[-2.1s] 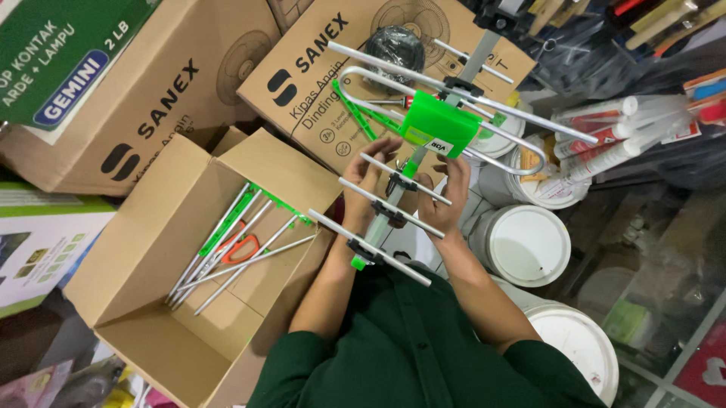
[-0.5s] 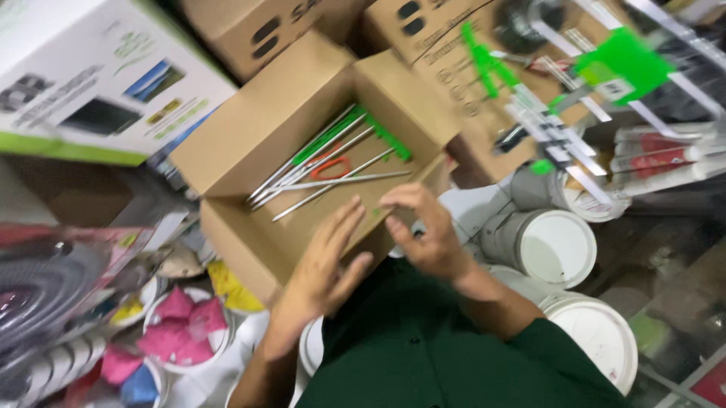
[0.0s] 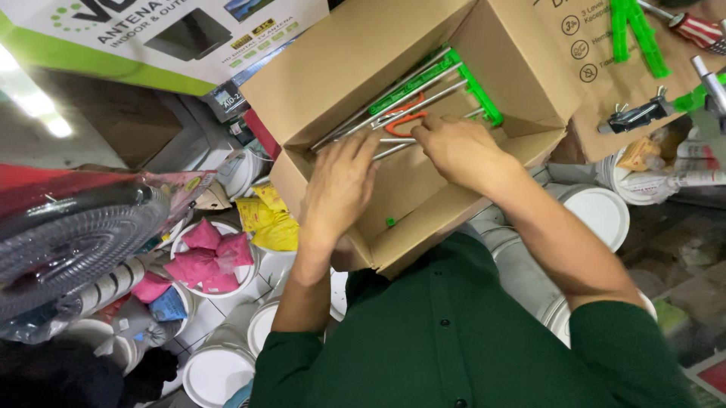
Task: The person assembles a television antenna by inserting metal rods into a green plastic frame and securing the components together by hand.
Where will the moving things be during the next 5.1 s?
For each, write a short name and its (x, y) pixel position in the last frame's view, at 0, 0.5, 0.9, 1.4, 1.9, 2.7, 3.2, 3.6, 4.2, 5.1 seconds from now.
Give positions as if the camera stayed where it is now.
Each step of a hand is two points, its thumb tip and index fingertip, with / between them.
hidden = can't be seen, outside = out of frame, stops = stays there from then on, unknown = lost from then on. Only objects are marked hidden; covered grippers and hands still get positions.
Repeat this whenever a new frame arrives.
TV antenna with green housing: outside outside outside outside outside outside outside (692, 253) (668, 288) (598, 248)
silver metal rod: (399, 141) (410, 148) (439, 117) outside (686, 175) hidden hidden hidden hidden hidden
left hand: (376, 166)/(376, 132) (380, 170)/(375, 133) (423, 265)/(436, 241) (599, 233)/(612, 220) (644, 115)/(651, 101) (685, 107)/(705, 89) (656, 169)/(673, 155) (614, 222)/(627, 207) (623, 281)/(632, 249) (589, 255)/(589, 247)
right hand: (430, 149)/(419, 134) (418, 146)/(419, 147) (474, 162)/(482, 141) outside (713, 182)/outside (696, 114)/outside (658, 166)/(668, 155) (614, 256)/(617, 241) (593, 282)/(602, 277) (545, 274)/(544, 262)

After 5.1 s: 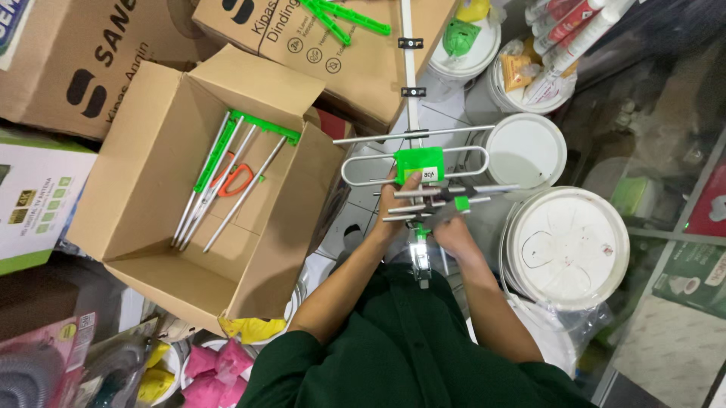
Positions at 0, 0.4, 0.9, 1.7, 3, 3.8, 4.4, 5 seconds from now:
TV antenna with green housing: (420, 165) (398, 165) (390, 168) (392, 150) (522, 163) (516, 161) (483, 170) (487, 189)
silver metal rod: hidden hidden (473, 133) (472, 109) (552, 91) (545, 98) (677, 84) (701, 76)
left hand: (418, 176)/(423, 169) (399, 172)/(403, 170) (391, 171)/(397, 168) (379, 169)/(381, 148) (448, 164)/(463, 126) (494, 67)/(519, 27) (505, 92)/(523, 58) (507, 103)/(530, 69)
right hand: (430, 210)/(423, 201) (445, 211)/(451, 194) (481, 136)/(477, 124) (450, 102)/(448, 94) (514, 86)/(539, 65) (541, 95)/(554, 53) (571, 91)/(567, 65) (557, 100)/(561, 78)

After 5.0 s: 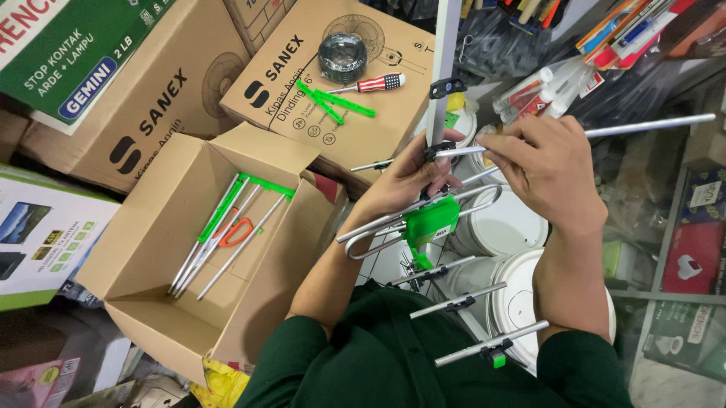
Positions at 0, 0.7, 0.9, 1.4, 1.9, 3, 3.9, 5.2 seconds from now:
silver metal rod: (573, 135) (532, 143) (527, 146) (519, 141) (510, 140) (469, 155) (422, 168) (414, 155)
left hand: (448, 160)/(462, 137) (447, 166)/(458, 138) (442, 167)/(450, 132) (440, 178)/(445, 133) (445, 177)/(454, 137) (441, 175)/(452, 138) (442, 171)/(454, 139) (442, 160)/(458, 133)
right hand: (483, 157)/(481, 141) (467, 158)/(467, 148) (464, 165)/(453, 147) (451, 169)/(445, 148) (451, 170)/(444, 153) (472, 156)/(471, 148) (454, 161)/(454, 157) (484, 145)/(487, 132)

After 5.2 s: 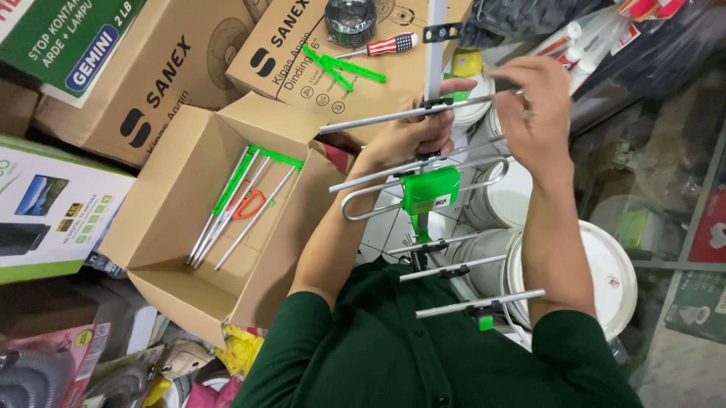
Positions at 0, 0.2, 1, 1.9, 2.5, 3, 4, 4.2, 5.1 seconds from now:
TV antenna with green housing: (430, 189) (428, 181) (425, 168) (428, 155) (425, 158) (424, 159) (428, 167) (430, 167) (422, 169)
silver metal rod: (424, 110) (428, 103) (426, 88) (422, 77) (417, 76) (419, 77) (419, 94) (422, 96) (425, 97)
left hand: (454, 114)/(473, 86) (447, 107)/(463, 87) (444, 89)/(456, 76) (434, 80)/(449, 63) (432, 80)/(443, 60) (435, 79)/(444, 61) (429, 111)/(444, 67) (430, 116)/(450, 70) (417, 115)/(422, 91)
right hand: (500, 97)/(504, 81) (564, 84)/(564, 69) (505, 108)/(499, 102) (430, 146)/(441, 119) (437, 127)/(437, 124) (437, 129)/(436, 124) (448, 95)/(430, 73) (450, 99)/(436, 75) (446, 105)/(421, 73)

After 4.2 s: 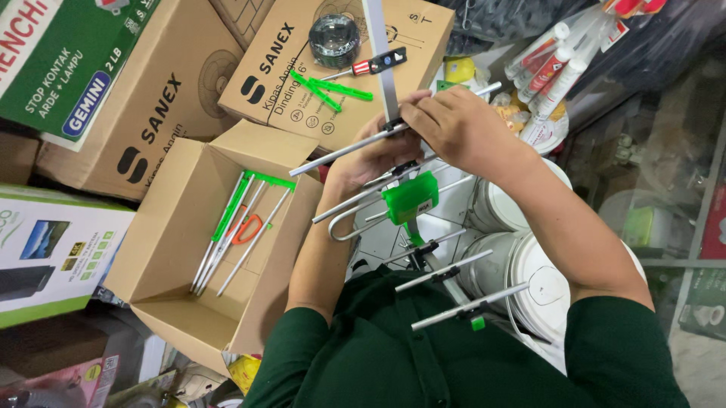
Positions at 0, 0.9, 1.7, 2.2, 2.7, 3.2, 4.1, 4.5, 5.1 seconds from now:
TV antenna with green housing: (411, 197) (405, 197) (399, 199) (399, 198) (392, 192) (395, 190) (401, 192) (391, 194) (398, 195)
silver metal rod: (397, 128) (402, 127) (403, 124) (404, 122) (393, 108) (399, 105) (406, 128) (384, 112) (389, 114)
left hand: (407, 147)/(424, 100) (397, 142)/(403, 117) (398, 128)/(413, 120) (398, 125)/(413, 117) (383, 117)/(400, 85) (390, 114)/(407, 84) (396, 131)/(417, 95) (368, 122)/(385, 80) (375, 123)/(390, 83)
right hand: (424, 130)/(407, 109) (420, 137)/(391, 110) (427, 135)/(398, 106) (426, 132)/(400, 101) (412, 171)/(410, 153) (404, 164)/(417, 156) (492, 146)/(499, 139) (501, 146)/(516, 111) (511, 152)/(513, 118)

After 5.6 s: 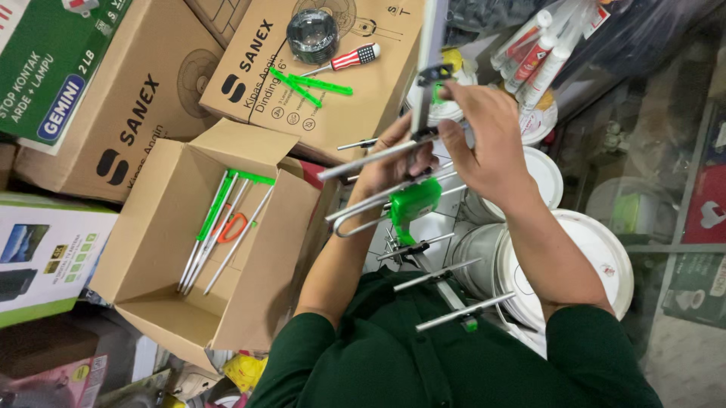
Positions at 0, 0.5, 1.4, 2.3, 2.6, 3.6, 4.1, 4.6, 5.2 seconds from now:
TV antenna with green housing: (415, 199) (434, 197) (353, 232) (315, 249) (313, 250) (261, 257) (264, 253) (269, 256) (342, 236)
silver metal rod: (415, 143) (442, 163) (357, 210) (329, 227) (329, 228) (274, 225) (276, 223) (279, 226) (359, 201)
silver metal rod: (238, 240) (238, 240) (238, 240) (238, 240) (238, 240) (238, 240) (260, 230) (219, 236) (230, 239)
left hand: (413, 138)/(424, 108) (390, 159)/(405, 146) (356, 202)/(346, 187) (311, 226)/(307, 204) (311, 229)/(304, 217) (241, 225)/(247, 219) (272, 207)/(271, 205) (229, 226)/(225, 224) (253, 234)/(250, 219)
right hand: (444, 125)/(452, 92) (437, 124)/(440, 122) (346, 199)/(341, 181) (306, 221)/(291, 207) (309, 222)/(292, 206) (237, 225)/(233, 212) (242, 224)/(239, 213) (243, 225)/(242, 210) (337, 183)/(342, 173)

